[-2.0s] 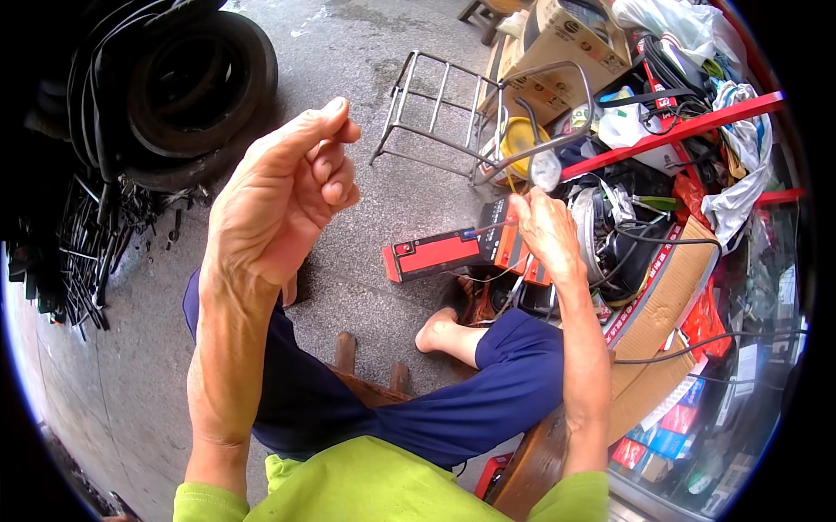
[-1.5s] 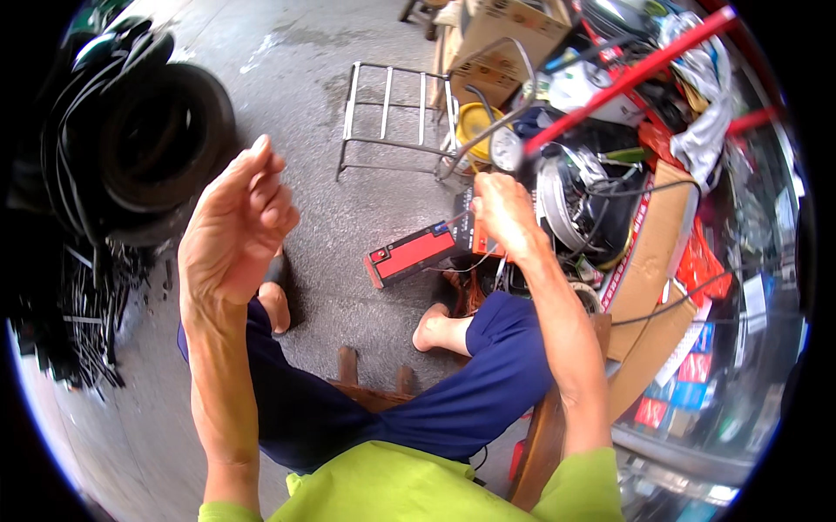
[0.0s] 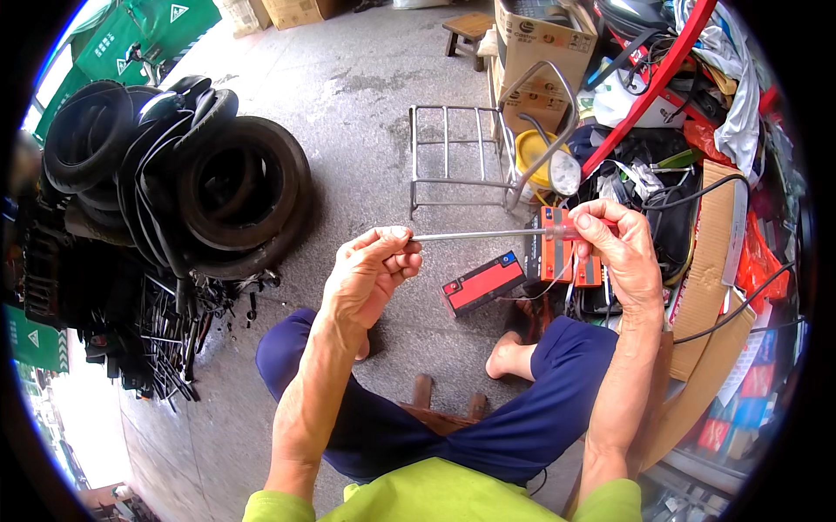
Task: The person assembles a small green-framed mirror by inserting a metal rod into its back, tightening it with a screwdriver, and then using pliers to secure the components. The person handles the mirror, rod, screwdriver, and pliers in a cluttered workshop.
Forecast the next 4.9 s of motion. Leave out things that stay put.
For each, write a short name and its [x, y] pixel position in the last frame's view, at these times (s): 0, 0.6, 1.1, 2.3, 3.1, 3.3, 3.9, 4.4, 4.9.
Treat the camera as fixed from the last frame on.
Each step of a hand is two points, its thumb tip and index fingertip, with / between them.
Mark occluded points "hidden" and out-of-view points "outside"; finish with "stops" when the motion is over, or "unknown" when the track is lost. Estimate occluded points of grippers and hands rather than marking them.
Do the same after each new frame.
red-handled screwdriver: [512, 234] [527, 224] [546, 244] [545, 241] [532, 241] [532, 240] [528, 239] [523, 242] [524, 245]
small metal screw: [411, 239] hidden hidden hidden hidden hidden [437, 277] hidden hidden
left hand: [400, 233]/[407, 235] [400, 221]/[406, 226] [385, 223]/[400, 226] [395, 232]/[411, 234] [409, 245]/[424, 232] [417, 251]/[436, 231] [408, 242]/[427, 244] [349, 218]/[362, 258] unknown
right hand: [581, 215]/[574, 218] [583, 212]/[580, 214] [572, 224]/[577, 228] [562, 223]/[567, 222] [550, 230]/[551, 222] [547, 230]/[548, 220] [531, 218]/[547, 215] [525, 213]/[541, 218] [528, 219]/[541, 210]

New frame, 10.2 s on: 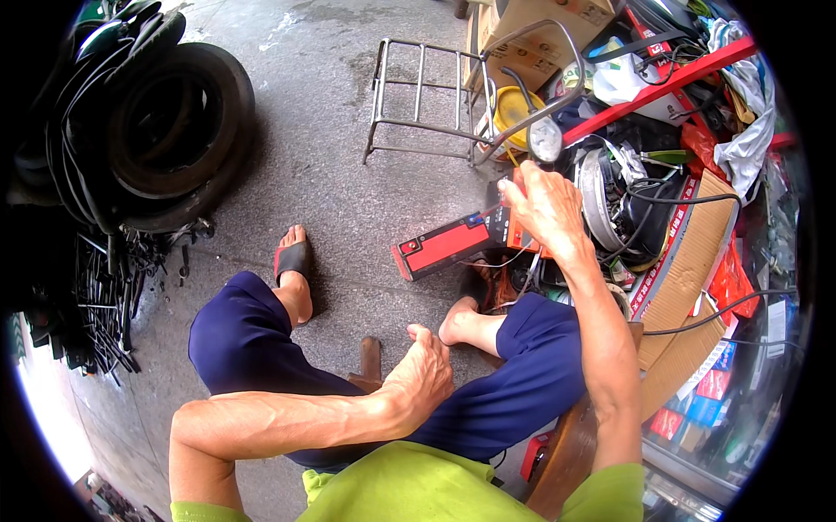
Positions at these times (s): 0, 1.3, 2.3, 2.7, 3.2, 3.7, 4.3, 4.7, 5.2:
red-handled screwdriver: [500, 205] [499, 202] [441, 229] [443, 229] [457, 223] [471, 219] [443, 231] [426, 235] [434, 235]
right hand: [510, 190]/[524, 183] [512, 196]/[516, 183] [455, 222]/[464, 212] [456, 221]/[465, 212] [465, 216]/[475, 206] [486, 207]/[496, 208] [443, 231]/[459, 226] [438, 234]/[441, 223] [429, 238]/[438, 217]

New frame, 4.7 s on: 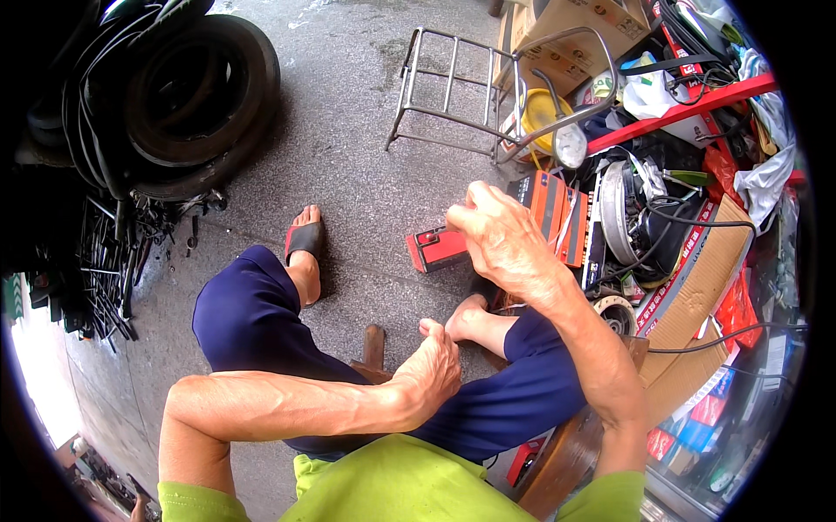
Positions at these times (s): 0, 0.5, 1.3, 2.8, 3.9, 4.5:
left hand: [449, 381]/[436, 348] [432, 373]/[436, 353] [436, 375]/[438, 356] [435, 374]/[437, 354] [439, 373]/[434, 351] [427, 359]/[425, 345]

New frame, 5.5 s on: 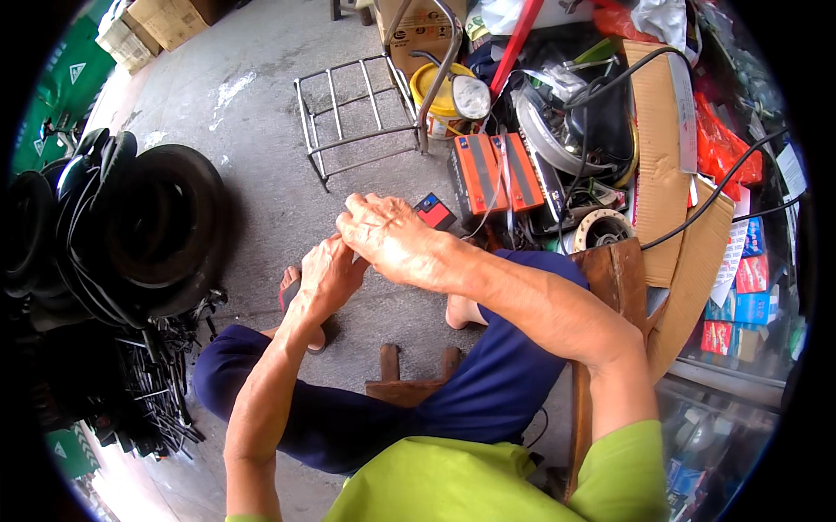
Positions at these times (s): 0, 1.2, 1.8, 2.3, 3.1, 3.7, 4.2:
red-handled screwdriver: [355, 256] [356, 154] [394, 185] [400, 209] [399, 210] [367, 227] [365, 228]
left hand: [364, 255]/[360, 240] [214, 247]/[227, 200] [380, 329]/[370, 320] [414, 390]/[413, 385] [420, 387]/[419, 379] [416, 384]/[414, 376] [416, 382]/[413, 371]
right hand: [367, 243]/[353, 229] [445, 110]/[430, 115] [436, 153]/[435, 147] [417, 189]/[417, 177] [412, 191]/[413, 179] [362, 228]/[377, 213] [366, 223]/[376, 209]

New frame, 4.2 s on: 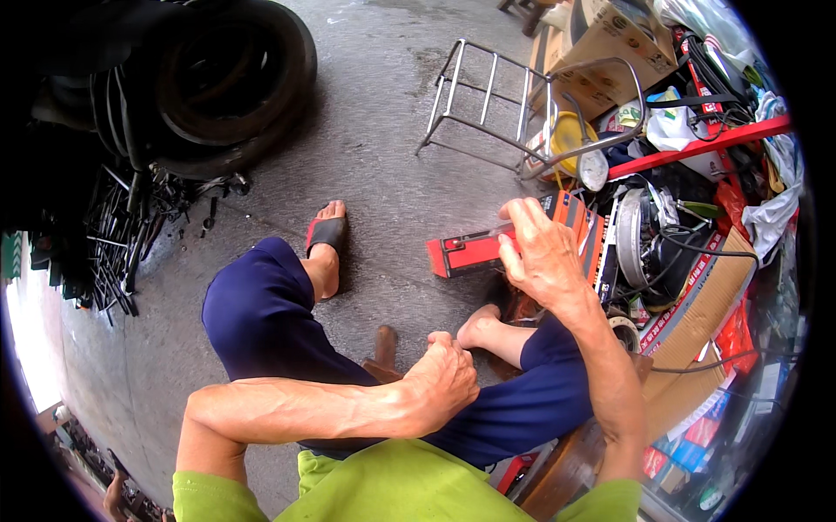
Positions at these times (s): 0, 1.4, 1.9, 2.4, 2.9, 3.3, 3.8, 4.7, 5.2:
red-handled screwdriver: [496, 232] [499, 232] [494, 234] [493, 235] [489, 234] [487, 234] [480, 238] hidden hidden
left hand: [444, 390]/[444, 378] [452, 375]/[448, 359] [444, 380]/[443, 362] [439, 380]/[441, 360] [444, 381]/[444, 361] [445, 381]/[443, 361] [454, 386]/[443, 360] [415, 380]/[435, 356] [412, 375]/[432, 354]
right hand: [502, 228]/[518, 224] [499, 231]/[514, 221] [498, 233]/[506, 216] [500, 229]/[511, 221] [494, 230]/[508, 216] [501, 231]/[505, 216] [492, 235]/[507, 223] [474, 233]/[485, 220] [464, 245]/[482, 222]

